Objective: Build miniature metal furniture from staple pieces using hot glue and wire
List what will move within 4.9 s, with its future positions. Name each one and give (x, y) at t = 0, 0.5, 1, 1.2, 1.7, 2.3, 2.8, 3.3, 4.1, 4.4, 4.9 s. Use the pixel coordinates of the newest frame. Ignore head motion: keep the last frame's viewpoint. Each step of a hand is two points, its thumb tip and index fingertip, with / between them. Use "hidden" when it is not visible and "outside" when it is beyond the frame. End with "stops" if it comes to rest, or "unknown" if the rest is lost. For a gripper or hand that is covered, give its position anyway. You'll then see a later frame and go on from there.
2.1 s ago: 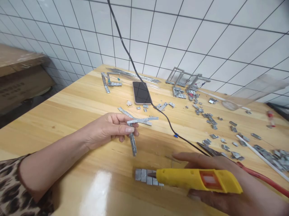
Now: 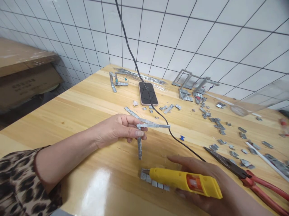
yellow hot glue gun: (185, 181) (186, 180) (185, 180) (184, 180) (183, 177) (185, 179) (186, 179) (187, 175) (187, 173) (184, 171) (187, 167)
right hand: (184, 183)/(169, 161) (182, 184)/(169, 160) (182, 184)/(168, 162) (183, 185)/(168, 162) (180, 183)/(167, 160) (181, 184)/(168, 160) (182, 183)/(168, 159) (183, 180)/(169, 158) (181, 175)/(169, 155) (182, 175)/(169, 154) (184, 171)/(173, 152)

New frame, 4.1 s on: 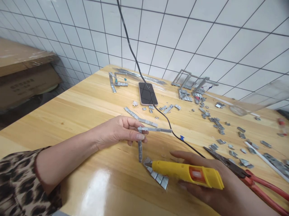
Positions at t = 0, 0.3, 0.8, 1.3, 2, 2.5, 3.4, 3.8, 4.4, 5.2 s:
yellow hot glue gun: (187, 173) (184, 171) (187, 167) (188, 166) (185, 169) (186, 170) (186, 167) (188, 165) (211, 133) (193, 130)
left hand: (147, 139)/(147, 136) (147, 140)/(147, 136) (146, 139)/(147, 136) (146, 140)/(147, 136) (147, 140)/(147, 137) (147, 140)/(147, 136) (146, 141)/(147, 137) (146, 140)/(147, 137) (146, 137)/(146, 134) (145, 136)/(143, 130)
right hand: (181, 175)/(169, 155) (182, 175)/(169, 154) (184, 171)/(173, 152) (183, 168)/(174, 151) (184, 173)/(171, 154) (182, 174)/(170, 155) (183, 169)/(172, 154) (183, 166)/(174, 153) (206, 136)/(198, 123) (205, 127)/(190, 117)

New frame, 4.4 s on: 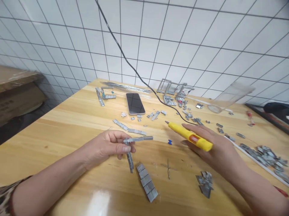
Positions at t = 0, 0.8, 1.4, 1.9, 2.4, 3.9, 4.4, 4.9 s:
yellow hot glue gun: (190, 136) (177, 134) (181, 127) stops
L-shaped staple strip frame: (129, 145) (130, 141) (130, 140) (137, 148) (139, 155) (145, 163) stops
flat plate of staple blocks: (147, 182) (147, 182) (147, 182) (145, 181) (144, 171) (150, 173) stops
left hand: (133, 150)/(134, 146) (132, 148)/(131, 142) (133, 147)/(131, 142) (137, 155)/(138, 146) (136, 163)/(140, 153) (141, 169)/(139, 168) (139, 171)/(139, 170) (138, 170)/(138, 171)
right hand: (189, 138)/(181, 127) (189, 129)/(175, 122) (181, 124)/(174, 118) (147, 199)/(149, 183) (154, 175)/(150, 176) (160, 171)/(159, 170) (160, 166)/(157, 169) (157, 175)/(152, 157)

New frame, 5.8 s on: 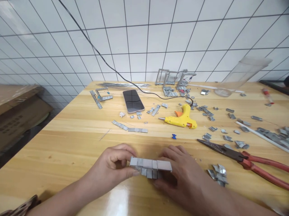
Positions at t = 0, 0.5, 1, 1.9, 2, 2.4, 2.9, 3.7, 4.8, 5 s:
L-shaped staple strip frame: (142, 163) (136, 164) (132, 161) (141, 163) (139, 161) (136, 159) (139, 161) (144, 159) stops
left hand: (140, 170)/(139, 170) (137, 170)/(139, 167) (137, 166)/(138, 165) (140, 166)/(141, 169) (140, 166)/(140, 168) (138, 165)/(141, 162) (139, 165)/(142, 166) (140, 165)/(140, 169) stops
right hand: (157, 178)/(158, 177) (158, 171)/(157, 174) (150, 176)/(146, 170) (146, 167)/(146, 169) (146, 166)/(147, 169) (146, 165)/(146, 168) (147, 170)/(147, 167) (151, 166)/(152, 169) (160, 170)/(160, 172) (159, 170)/(158, 171)

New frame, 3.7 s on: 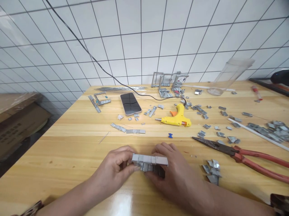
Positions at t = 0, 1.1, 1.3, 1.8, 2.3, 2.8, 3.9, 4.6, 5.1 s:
L-shaped staple strip frame: (142, 159) (142, 161) (141, 160) (142, 160) (143, 161) (147, 159) (145, 156) (129, 151) (138, 154)
flat plate of staple blocks: (152, 169) (150, 168) (149, 168) (148, 168) (148, 168) (150, 167) (147, 168) (143, 163) (145, 164)
left hand: (138, 164)/(139, 168) (139, 170)/(138, 168) (138, 169)/(138, 168) (136, 168)/(136, 168) (137, 168)/(135, 172) (135, 176)/(135, 169) (134, 170)/(133, 167) (130, 161)/(132, 160) (133, 162)/(134, 162)
right hand: (149, 166)/(150, 168) (159, 169)/(158, 171) (157, 169)/(156, 170) (157, 168)/(155, 169) (157, 168)/(155, 169) (159, 169)/(159, 169) (170, 153)/(166, 146) (179, 151)/(174, 147) (183, 150)/(177, 149)

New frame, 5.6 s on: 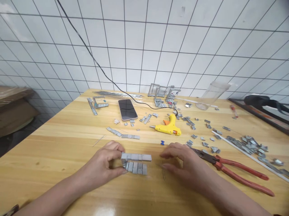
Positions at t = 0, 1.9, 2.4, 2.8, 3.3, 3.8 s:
yellow hot glue gun: (170, 127) (169, 131) (181, 151) (160, 158) (153, 161) (153, 161)
left hand: (126, 165)/(125, 166) (121, 166)/(121, 165) (123, 168)/(122, 166) (124, 166)/(118, 167) stops
right hand: (166, 164)/(161, 161) (178, 127)/(170, 125) (176, 156)/(169, 151) (158, 158)/(151, 158) (154, 164)/(149, 162) (156, 164)/(148, 160)

